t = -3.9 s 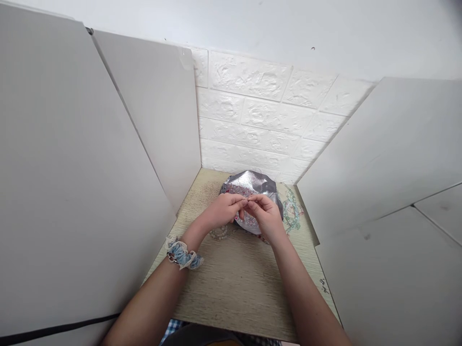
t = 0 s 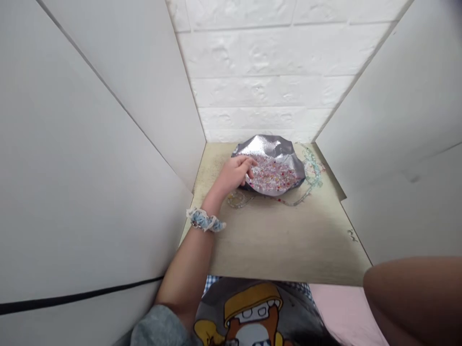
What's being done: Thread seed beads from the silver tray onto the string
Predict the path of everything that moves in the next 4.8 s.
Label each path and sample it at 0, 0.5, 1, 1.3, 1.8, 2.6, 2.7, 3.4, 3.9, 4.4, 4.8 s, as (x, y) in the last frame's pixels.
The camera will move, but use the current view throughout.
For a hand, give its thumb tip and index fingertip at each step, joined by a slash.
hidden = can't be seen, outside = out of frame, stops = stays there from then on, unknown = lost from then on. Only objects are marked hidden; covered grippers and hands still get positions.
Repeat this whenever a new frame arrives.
silver foil bead tray: (269, 165) (269, 165) (269, 165) (269, 165) (269, 155) (265, 157) (265, 158) (267, 160) stops
left hand: (253, 160)/(258, 167) (252, 158)/(257, 165) (247, 152)/(253, 159) (252, 157)/(256, 164) (251, 160)/(255, 165) (248, 160)/(253, 166) (249, 160)/(254, 165) (249, 161)/(249, 165) (254, 161)/(254, 166) stops

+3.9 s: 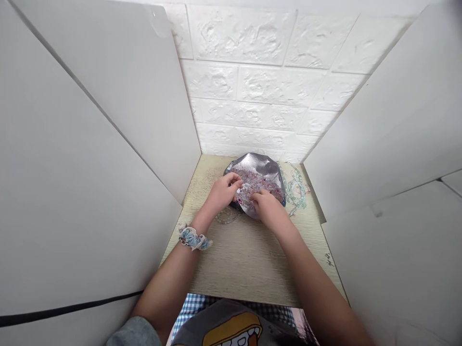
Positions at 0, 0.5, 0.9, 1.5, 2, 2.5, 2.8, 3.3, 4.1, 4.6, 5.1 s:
thin beading string: (240, 182) (240, 182) (240, 182) (247, 183) (247, 185) (246, 185) (247, 185) (247, 186) (249, 185) (222, 168) (219, 167)
left hand: (243, 182)/(242, 186) (242, 181)/(241, 186) (242, 182)/(240, 187) (249, 182)/(248, 188) (251, 182)/(249, 190) (251, 182)/(250, 190) (251, 183)/(250, 190) (251, 184)/(252, 191) (252, 184)/(250, 192) (221, 163)/(224, 168) (218, 163)/(220, 170)
right hand: (255, 201)/(251, 204) (252, 201)/(252, 206) (251, 201)/(251, 205) (254, 186)/(253, 185) (251, 189)/(252, 186) (251, 188)/(252, 186) (251, 189)/(252, 187) (250, 189)/(251, 187) (251, 191)/(247, 192) (254, 175)/(247, 174) (250, 174)/(245, 173)

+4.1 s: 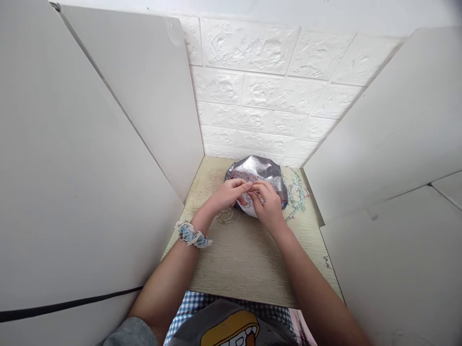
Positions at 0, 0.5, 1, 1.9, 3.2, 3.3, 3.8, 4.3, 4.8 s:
thin beading string: (250, 185) (225, 168) (223, 167) (227, 170) (228, 171) (229, 171) (247, 185) stops
left hand: (254, 184)/(252, 192) (225, 164)/(227, 169) (222, 163)/(223, 170) (229, 168)/(229, 172) (229, 168)/(231, 173) (231, 169)/(232, 174) (251, 184)/(251, 192) stops
right hand: (253, 192)/(248, 192) (256, 177)/(248, 176) (251, 176)/(246, 175) (266, 191)/(262, 190) (238, 186)/(234, 189) (238, 184)/(235, 187) (252, 186)/(252, 185) stops

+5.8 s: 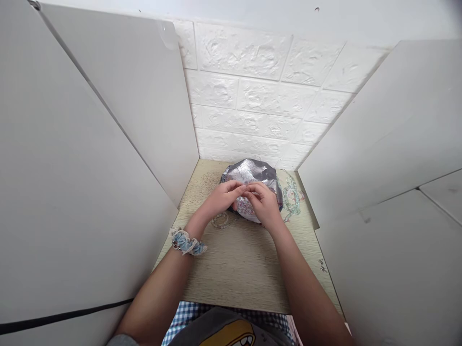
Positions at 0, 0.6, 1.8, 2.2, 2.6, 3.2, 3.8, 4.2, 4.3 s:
thin beading string: (244, 188) (234, 180) (233, 179) (234, 179) (239, 189) (240, 190) (239, 190) (240, 187) (238, 185)
left hand: (247, 188)/(246, 195) (235, 177)/(235, 184) (233, 177)/(234, 182) (234, 178)/(235, 184) (243, 187)/(243, 195) (244, 190)/(243, 197) (243, 189)/(239, 201) (243, 186)/(243, 191) (239, 185)/(239, 189)
right hand: (247, 192)/(244, 194) (244, 195)/(239, 197) (240, 196)/(239, 200) (240, 195)/(238, 198) (246, 187)/(246, 187) (245, 188)/(245, 189) (243, 190)/(243, 192) (245, 184)/(241, 186) (243, 186)/(237, 184)

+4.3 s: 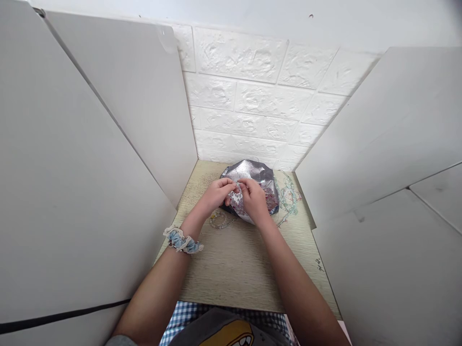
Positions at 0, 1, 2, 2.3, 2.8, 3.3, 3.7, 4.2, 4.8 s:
left hand: (237, 185)/(237, 190) (240, 190)/(241, 194) (241, 193)/(239, 201) (237, 191)/(234, 199) (237, 191)/(232, 199) (238, 190)/(233, 199) (237, 191)/(231, 199) (237, 191)/(230, 200) (239, 191)/(234, 202)
right hand: (241, 187)/(235, 185) (242, 191)/(240, 193) (246, 190)/(246, 190) (244, 190)/(244, 190) (243, 192)/(242, 191) (242, 193)/(241, 192) (242, 193)/(241, 192) (242, 193)/(240, 193) (241, 194)/(238, 195)

